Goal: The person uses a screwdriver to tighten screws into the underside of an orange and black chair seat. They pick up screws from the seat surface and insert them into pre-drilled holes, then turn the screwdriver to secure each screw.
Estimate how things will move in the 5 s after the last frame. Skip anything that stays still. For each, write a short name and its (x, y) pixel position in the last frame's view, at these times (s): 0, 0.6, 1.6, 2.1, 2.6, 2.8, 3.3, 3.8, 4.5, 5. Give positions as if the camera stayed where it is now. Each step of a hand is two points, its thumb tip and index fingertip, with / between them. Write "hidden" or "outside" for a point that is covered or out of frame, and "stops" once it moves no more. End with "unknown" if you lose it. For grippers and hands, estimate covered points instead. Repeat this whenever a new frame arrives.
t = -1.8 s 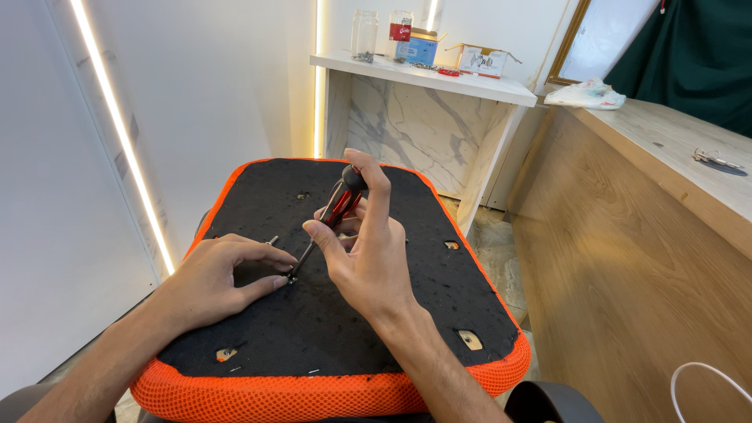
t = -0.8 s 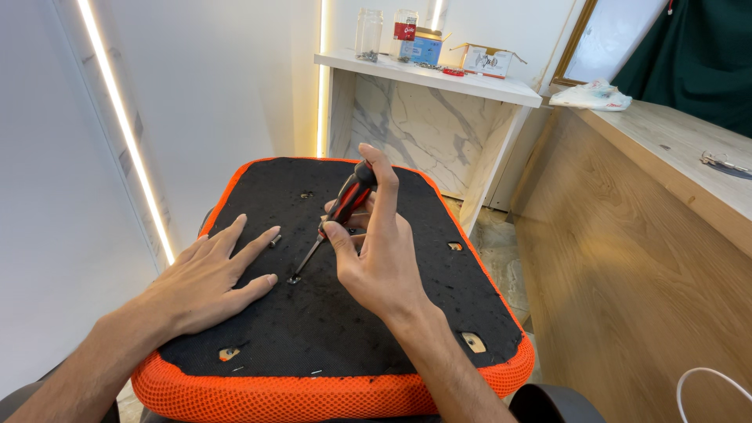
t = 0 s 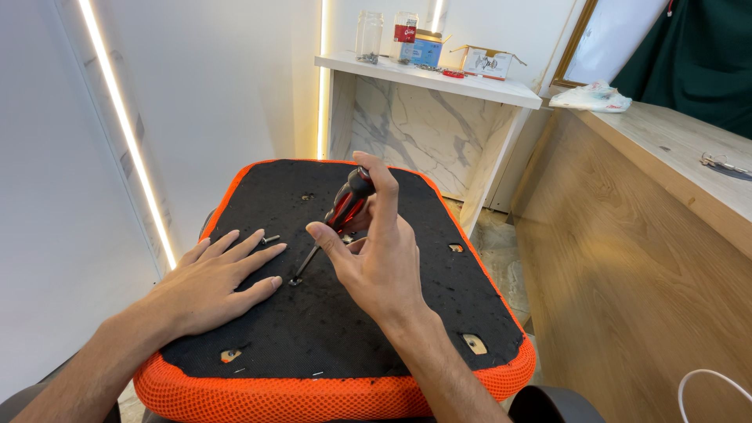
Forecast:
right hand: (315, 226)/(364, 158) (319, 224)/(364, 150) (338, 209)/(378, 147) (336, 212)/(378, 154) (342, 220)/(380, 150) (334, 218)/(383, 158) (338, 219)/(373, 151) (337, 217)/(378, 153) (337, 221)/(382, 155) (328, 222)/(374, 154)

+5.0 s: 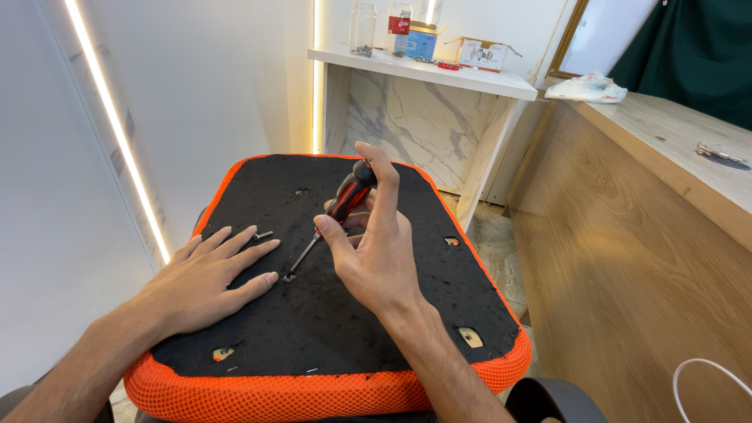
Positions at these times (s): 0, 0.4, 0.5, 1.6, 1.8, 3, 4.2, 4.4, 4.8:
left hand: (271, 280)/(270, 248) (270, 281)/(274, 246) (271, 280)/(274, 245) (280, 284)/(296, 269) (282, 284)/(294, 267) (289, 280)/(295, 260) stops
right hand: (320, 216)/(365, 146) (323, 214)/(370, 151) (328, 213)/(373, 145) (328, 214)/(365, 137) (318, 216)/(364, 147) (335, 210)/(374, 139) (325, 215)/(369, 148) (331, 206)/(368, 137) (323, 219)/(357, 138)

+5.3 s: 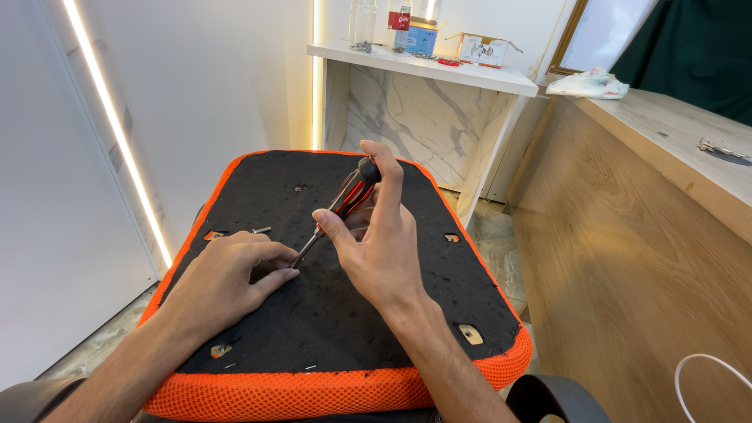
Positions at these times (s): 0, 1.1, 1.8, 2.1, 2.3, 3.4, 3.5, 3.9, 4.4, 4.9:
right hand: (322, 213)/(369, 147) (312, 215)/(361, 146) (322, 213)/(367, 146) (324, 210)/(364, 137) (327, 209)/(371, 143) (327, 208)/(371, 146) (337, 210)/(377, 138) (332, 205)/(376, 135) (318, 217)/(356, 142) (323, 208)/(369, 143)

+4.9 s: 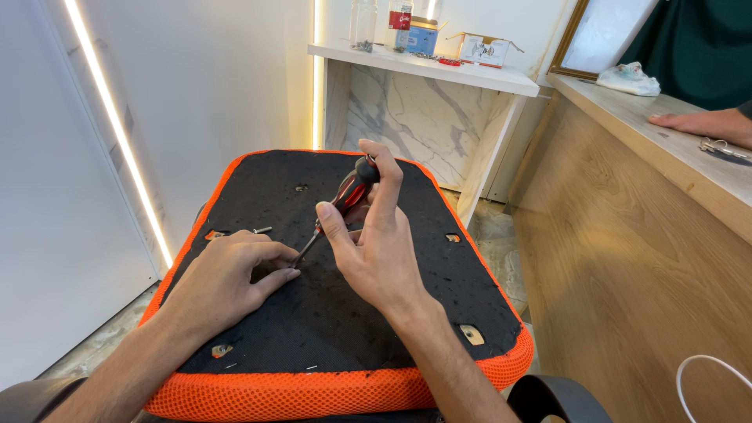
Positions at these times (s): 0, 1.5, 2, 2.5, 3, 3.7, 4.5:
red and black screwdriver: (334, 211) (333, 209) (335, 207) (333, 209) (345, 212) (345, 214) (352, 212)
left hand: (295, 278)/(298, 257) (295, 277)/(297, 255) (297, 275)/(295, 257) (296, 276)/(300, 255) (298, 277)/(301, 257) (296, 276)/(302, 256) (248, 336)/(260, 321)
right hand: (326, 206)/(372, 142) (330, 208)/(367, 134) (322, 210)/(372, 137) (331, 212)/(366, 137) (341, 211)/(392, 156) (340, 213)/(392, 153) (368, 193)/(417, 163)

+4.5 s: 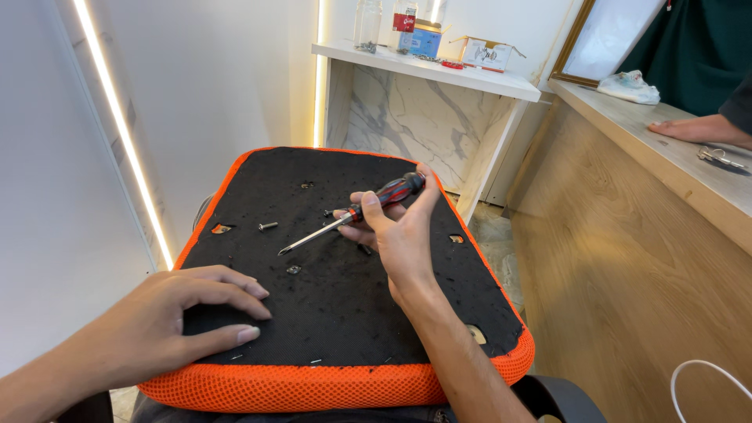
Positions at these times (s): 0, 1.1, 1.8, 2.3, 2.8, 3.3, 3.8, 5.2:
red and black screwdriver: (354, 214) (390, 236) (418, 226) (485, 208) (471, 232) (480, 251) (475, 251) (441, 294)
orange and black chair seat: (338, 262) (338, 265) (338, 265) (340, 266) (336, 268) (329, 267) (321, 267) (320, 267)
silver screw: (268, 226) (273, 230) hidden hidden hidden hidden hidden (403, 217)
left hand: (247, 336)/(259, 321) (267, 239)/(271, 231) (289, 253)/(291, 240) (281, 244)/(288, 241) (275, 236)/(281, 234) (269, 235)/(273, 229) (260, 222)/(260, 223) (401, 217)/(394, 208)
right hand: (370, 195)/(419, 166) (407, 215)/(435, 205) (434, 210)/(471, 210) (496, 199)/(549, 205) (484, 216)/(482, 220) (484, 217)/(483, 221) (481, 214)/(481, 219) (402, 228)/(401, 213)

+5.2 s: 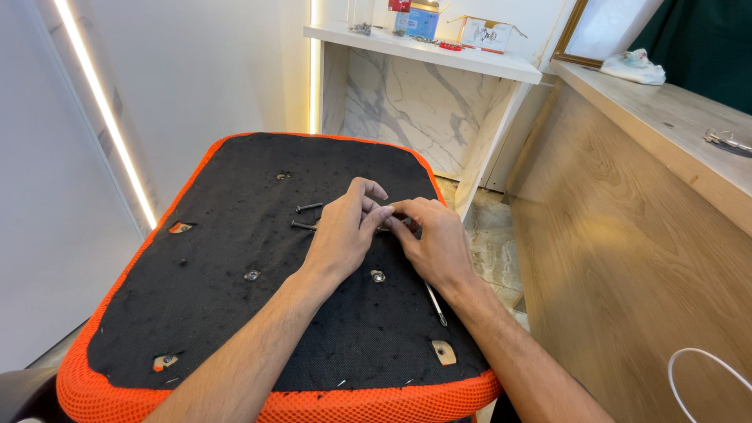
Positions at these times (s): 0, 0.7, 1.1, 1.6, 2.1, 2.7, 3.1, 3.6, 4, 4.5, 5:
red and black screwdriver: (430, 291) (396, 251) (389, 247) (386, 248) (383, 243) (442, 217) (507, 215) (503, 217) (500, 203) (504, 195) (501, 193)
silver screw: (389, 209) (428, 217) (446, 220) (438, 231) (439, 232) (440, 234) (441, 236) (443, 237) stops
left hand: (387, 209)/(380, 199) (413, 251)/(405, 209) (399, 251)/(391, 217) (400, 254)/(385, 222) (394, 247)/(383, 230) (431, 239)/(418, 187) (445, 278)/(430, 241) (447, 262)/(433, 233) (444, 264)/(436, 238) (443, 263)/(436, 241) (438, 262)/(432, 242)
right hand: (388, 220)/(387, 204) (444, 198)/(440, 196) (445, 210)/(445, 204) (439, 233)/(442, 222) (439, 229)/(441, 218) (469, 183)/(448, 192) (539, 181)/(534, 181) (545, 189)/(533, 187) (514, 177)/(539, 167) (506, 172)/(561, 143) (499, 175)/(551, 143)

